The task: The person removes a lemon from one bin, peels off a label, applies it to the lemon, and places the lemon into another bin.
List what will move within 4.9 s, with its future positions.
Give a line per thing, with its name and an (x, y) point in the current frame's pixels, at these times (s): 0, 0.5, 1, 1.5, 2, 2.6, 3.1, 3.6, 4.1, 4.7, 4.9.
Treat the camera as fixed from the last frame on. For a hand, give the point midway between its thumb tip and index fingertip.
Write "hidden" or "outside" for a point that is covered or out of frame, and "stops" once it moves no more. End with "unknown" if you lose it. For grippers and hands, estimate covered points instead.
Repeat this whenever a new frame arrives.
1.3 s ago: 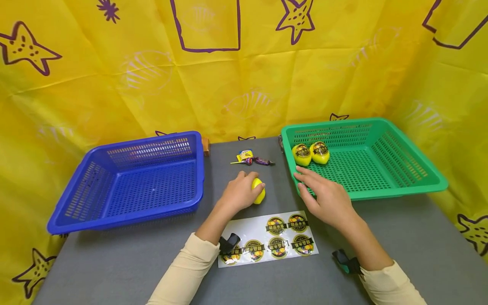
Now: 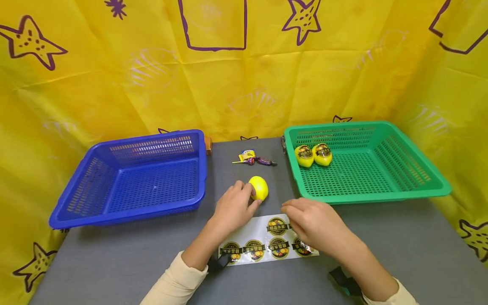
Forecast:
round black and gold sticker label: (277, 227) (277, 227) (277, 227) (277, 227) (278, 226) (277, 226) (278, 231) (261, 186) stops
left hand: (256, 201) (276, 230) (277, 231) (277, 228) (276, 229) (275, 229) (278, 227) (256, 185) (251, 181) stops
right hand: (286, 214) (293, 241) (292, 240) (293, 241) (293, 239) (293, 240) (293, 240) (286, 235) (262, 182) (255, 178) (255, 179)

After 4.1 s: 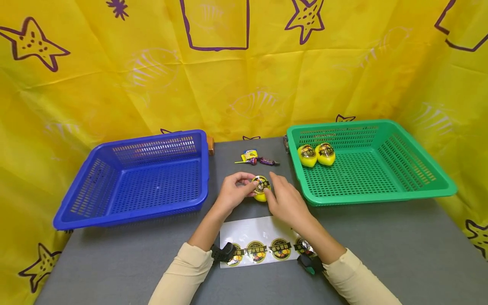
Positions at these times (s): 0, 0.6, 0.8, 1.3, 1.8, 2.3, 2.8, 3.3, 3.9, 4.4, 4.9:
yellow lemon: (261, 190) (261, 189) (261, 189) (261, 190) (262, 189) (264, 190) (266, 192) (268, 188) (339, 136) (345, 154) (343, 153)
round black and gold sticker label: (261, 185) (259, 185) (260, 185) (260, 188) (263, 185) (263, 185) (266, 187) (271, 178) (343, 128) (343, 138) (342, 147)
left hand: (254, 182) (255, 183) (255, 183) (251, 186) (254, 185) (252, 187) (216, 182) (216, 183) unknown
right hand: (265, 183) (258, 178) (258, 179) (261, 182) (257, 182) (257, 189) (262, 188) (267, 181) (336, 131) (343, 149) (341, 150)

